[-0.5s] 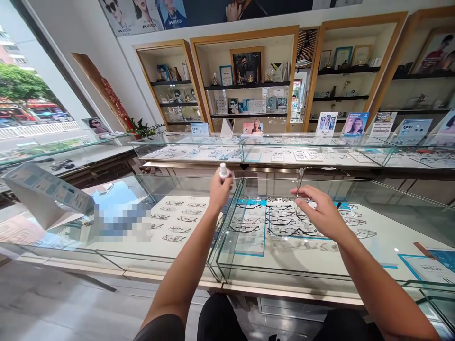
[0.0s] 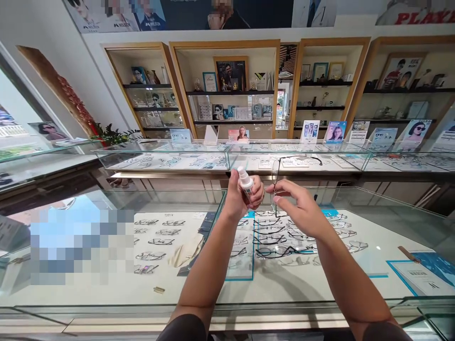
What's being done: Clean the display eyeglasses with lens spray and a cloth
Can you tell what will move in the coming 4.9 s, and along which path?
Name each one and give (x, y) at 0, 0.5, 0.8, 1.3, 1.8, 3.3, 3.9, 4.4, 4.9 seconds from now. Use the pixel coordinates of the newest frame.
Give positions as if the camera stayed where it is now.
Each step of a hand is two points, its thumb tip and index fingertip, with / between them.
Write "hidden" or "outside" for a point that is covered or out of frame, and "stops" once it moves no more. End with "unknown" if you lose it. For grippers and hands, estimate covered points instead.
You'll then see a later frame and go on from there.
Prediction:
thin metal-rimmed eyeglasses: (277, 185) (265, 185) (261, 184) (261, 186) (273, 176) (270, 192) (270, 192) (273, 186) (278, 179)
small white spray bottle: (246, 184) (237, 181) (246, 181) (249, 184) (257, 192) (150, 253) (139, 247) stops
beige cleaning cloth: (186, 255) (186, 255) (186, 255) (186, 255) (186, 255) (186, 255) (185, 241) (232, 192) (261, 176)
left hand: (232, 167)/(251, 193) (229, 162)/(239, 193) (247, 169)/(248, 194) (250, 172)/(251, 196) (263, 180)/(255, 204) (162, 245)/(152, 241) (179, 229)/(183, 238) (231, 173)/(226, 186) (261, 171)/(257, 177)
right hand: (274, 198)/(266, 196) (265, 193)/(259, 194) (264, 194)/(257, 197) (264, 195)/(256, 198) (274, 182)/(267, 181) (272, 194)/(264, 193) (271, 196)/(263, 196) (273, 195)/(266, 197) (274, 181)/(268, 189)

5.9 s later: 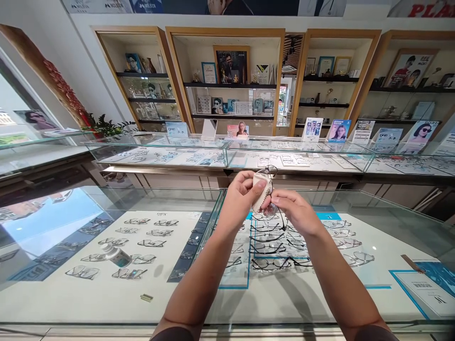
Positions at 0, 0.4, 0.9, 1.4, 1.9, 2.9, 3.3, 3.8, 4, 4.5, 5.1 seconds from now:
thin metal-rimmed eyeglasses: (269, 195) (269, 194) (266, 195) (266, 194) (267, 193) (286, 180) (278, 181) stops
beige cleaning cloth: (260, 189) (268, 184) (262, 187) (260, 190) (263, 190) (262, 185) (276, 204) (278, 202) (280, 200) (277, 204) (277, 202)
left hand: (266, 181)/(258, 182) (270, 184)/(269, 187) (263, 181)/(260, 187) (270, 191)/(261, 192) (260, 184)/(265, 189) (254, 175)/(263, 181) (278, 191)/(278, 209) (289, 199)/(284, 204) (292, 205)/(287, 197) (286, 194)/(283, 193) (286, 202)/(282, 201)
right hand: (270, 198)/(262, 210) (269, 197)/(262, 208) (267, 197)/(261, 210) (268, 200)/(262, 214) (272, 199)/(266, 211) (289, 184)/(280, 191) (281, 185)/(271, 187) (285, 183)/(275, 187) (287, 180)/(279, 184) (283, 185)/(274, 190) (284, 182)/(278, 187)

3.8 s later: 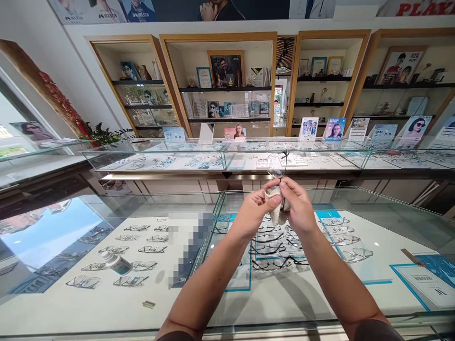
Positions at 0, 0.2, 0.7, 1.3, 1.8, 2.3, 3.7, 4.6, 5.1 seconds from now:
thin metal-rimmed eyeglasses: (277, 181) (279, 181) (277, 182) (275, 182) (274, 182) (305, 169) (267, 179) (265, 175) (265, 175)
beige cleaning cloth: (274, 202) (276, 200) (272, 204) (272, 202) (271, 204) (240, 198) (226, 191) (232, 193) (231, 193)
left hand: (283, 198)/(280, 204) (286, 204)/(283, 196) (281, 194)/(279, 193) (281, 201)/(278, 201) (271, 186)/(277, 196) (231, 166)/(237, 175) (259, 190)/(236, 167) stops
right hand: (279, 183)/(270, 187) (281, 180)/(274, 185) (277, 185)/(269, 190) (278, 182)/(273, 187) (274, 184)/(271, 188) (309, 167)/(304, 172) (283, 196)/(292, 168) (282, 188)/(291, 164) (280, 189)/(289, 165)

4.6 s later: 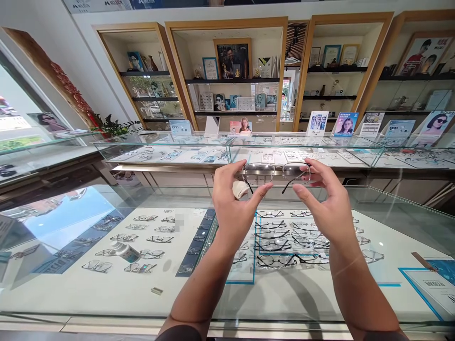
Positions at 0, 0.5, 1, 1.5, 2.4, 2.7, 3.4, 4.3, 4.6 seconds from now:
left hand: (270, 183)/(248, 163) (269, 183)/(246, 161) (268, 181)/(246, 158) (265, 176)/(244, 155) (267, 180)/(242, 159) stops
right hand: (294, 186)/(304, 160) (292, 186)/(302, 161) (292, 185)/(305, 159) (293, 185)/(307, 160) (291, 186)/(305, 159) (288, 185)/(302, 159) (292, 184)/(309, 156) (324, 174)/(313, 155) (323, 173)/(313, 158)

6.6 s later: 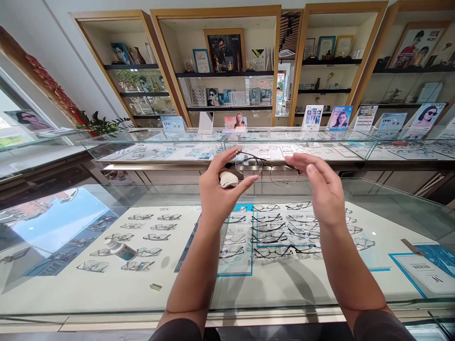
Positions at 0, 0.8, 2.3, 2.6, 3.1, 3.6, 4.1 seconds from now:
thin metal-rimmed eyeglasses: (267, 166) (255, 210) (240, 262) (232, 230) (238, 224) hidden hidden
beige cleaning cloth: (228, 179) (220, 223) (217, 265) (220, 228) hidden hidden hidden
left hand: (258, 177)/(241, 150) (252, 223)/(243, 183) (238, 262)/(235, 266) (220, 236)/(223, 233) (227, 231)/(229, 226) (226, 222)/(229, 218) (231, 219)/(232, 215)
right hand: (305, 167)/(293, 158) (264, 220)/(262, 226) (263, 285)/(274, 297) (291, 282)/(316, 299) (301, 278)/(324, 296) (302, 276)/(323, 298) (303, 274)/(323, 295)

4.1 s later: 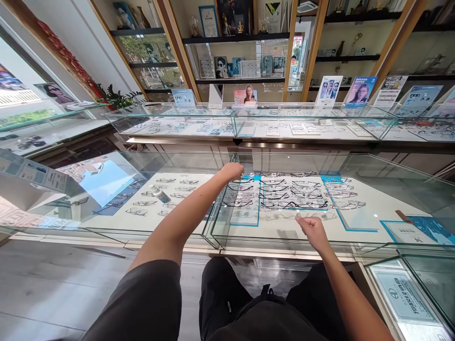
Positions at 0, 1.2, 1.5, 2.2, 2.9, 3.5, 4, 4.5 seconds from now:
beige cleaning cloth: hidden (256, 153) (256, 153) (253, 146) (255, 139) (256, 139) (260, 141) (257, 138)
left hand: (240, 180)/(241, 177) (270, 128)/(267, 135) (271, 131)/(269, 139) (273, 134)/(269, 140) (271, 134)/(269, 139) (274, 133)/(271, 138) (278, 135)/(275, 141) (274, 131)/(271, 137)
right hand: (296, 216)/(311, 231) (278, 142)/(282, 145) (270, 142)/(274, 145) (278, 136)/(276, 144) (311, 121)/(306, 127) (286, 133)/(286, 129) (286, 134)/(280, 131) (292, 132)/(285, 128)

